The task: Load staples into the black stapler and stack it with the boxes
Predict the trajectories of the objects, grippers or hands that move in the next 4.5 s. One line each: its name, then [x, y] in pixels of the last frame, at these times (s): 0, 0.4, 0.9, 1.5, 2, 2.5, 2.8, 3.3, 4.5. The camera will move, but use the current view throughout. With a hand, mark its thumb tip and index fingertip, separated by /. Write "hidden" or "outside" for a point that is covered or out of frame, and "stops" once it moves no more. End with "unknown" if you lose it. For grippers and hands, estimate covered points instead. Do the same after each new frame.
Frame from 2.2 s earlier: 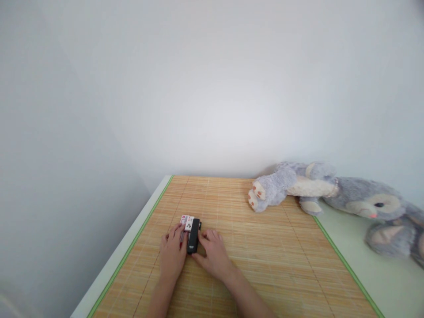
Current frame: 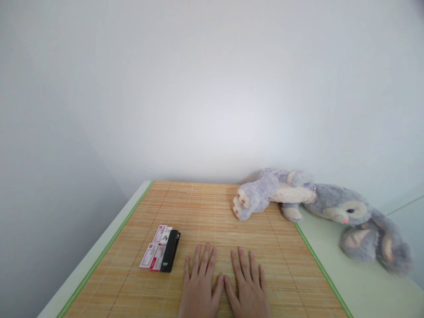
right hand: [228, 278]/[232, 253] [227, 278]/[233, 253] [226, 279]/[233, 254] [226, 279]/[233, 254] [226, 280]/[234, 254] [226, 280]/[233, 255] [226, 280]/[234, 255] [227, 281]/[234, 255] [182, 263]/[192, 242]

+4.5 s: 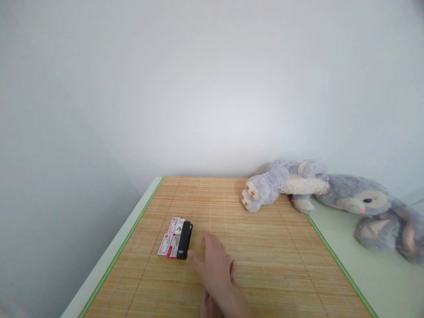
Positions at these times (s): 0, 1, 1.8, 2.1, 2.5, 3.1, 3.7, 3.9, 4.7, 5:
black stapler: [185, 239] [226, 234] [242, 237] [242, 237] [242, 237] [242, 237] [242, 237] [242, 237] [243, 237] [248, 244]
red and gray staple box: [174, 246] [174, 246] [175, 246] [197, 258] [240, 271] [235, 270] [235, 270] [239, 270] stops
right hand: [197, 250]/[204, 232] [223, 241]/[220, 234] [276, 245]/[274, 231] [267, 268]/[261, 268] [251, 268]/[249, 272] [242, 270]/[238, 266] [248, 268]/[246, 270] [255, 270]/[251, 265] [239, 264]/[235, 261] [233, 246]/[230, 245]

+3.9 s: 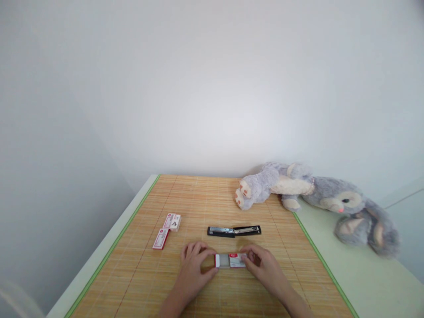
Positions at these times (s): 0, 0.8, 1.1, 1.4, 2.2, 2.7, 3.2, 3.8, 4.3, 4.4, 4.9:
black stapler: [234, 231] [235, 231] [240, 237] [241, 241] [241, 240] [241, 240] [241, 239] [226, 240] [227, 240] [229, 239] [236, 258]
left hand: [216, 271]/[217, 256] [213, 236]/[211, 223] [219, 247]/[219, 237] [220, 250]/[220, 238] [220, 250]/[220, 239] [220, 249]/[220, 239] [221, 249]/[220, 238] [221, 249]/[220, 239] [237, 283]/[240, 263] [236, 274]/[236, 260] [229, 286]/[229, 258]
right hand: [244, 260]/[241, 256] [231, 256]/[227, 252] [226, 239]/[223, 238] [224, 242]/[222, 241] [229, 243]/[227, 240] [228, 247]/[227, 245] [261, 239]/[259, 235] [225, 247]/[224, 240] [227, 245]/[227, 239] [228, 244]/[229, 239] [236, 257]/[235, 254]

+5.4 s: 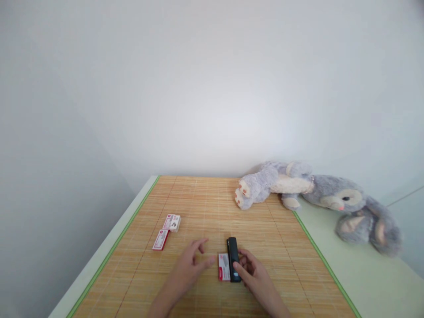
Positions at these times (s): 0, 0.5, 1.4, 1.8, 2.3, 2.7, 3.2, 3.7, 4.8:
white staple box with red border: [160, 239] [188, 258] [225, 266] [225, 266] [225, 266] hidden hidden hidden hidden
white staple box with red border: [168, 222] [168, 222] [168, 222] [168, 223] [212, 273] [224, 264] stops
small white box with black picture: [175, 223] [175, 223] [175, 223] [175, 223] [175, 223] [175, 223] [175, 223] [194, 225] [221, 242]
left hand: [209, 260]/[205, 240] [192, 257]/[186, 241] [220, 283]/[217, 241] [171, 233]/[168, 215] [216, 291]/[209, 259] [230, 286]/[224, 254] [215, 272]/[204, 231] [195, 224]/[195, 221] [219, 235]/[221, 234]
right hand: [237, 262]/[234, 252] [240, 261]/[235, 251] [236, 269]/[234, 254] [236, 266]/[234, 253] [236, 266]/[234, 253] [237, 268]/[234, 256] [234, 289]/[240, 255] [231, 286]/[238, 252] [230, 281]/[228, 251]

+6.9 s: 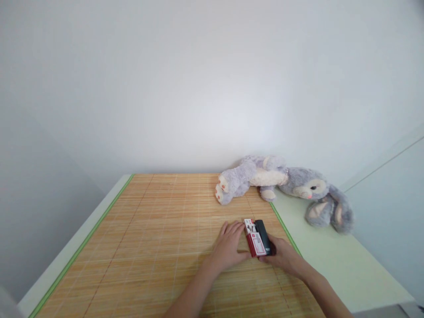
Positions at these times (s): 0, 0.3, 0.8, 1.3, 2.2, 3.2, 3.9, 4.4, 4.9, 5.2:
left hand: [252, 259]/[248, 226] [252, 254]/[248, 224] [251, 252]/[248, 225] [198, 261]/[199, 240] [195, 255]/[194, 233] unknown
right hand: [264, 257]/[260, 240] [262, 254]/[258, 239] [261, 252]/[256, 233] [232, 282]/[229, 278] [207, 256]/[213, 234] unknown

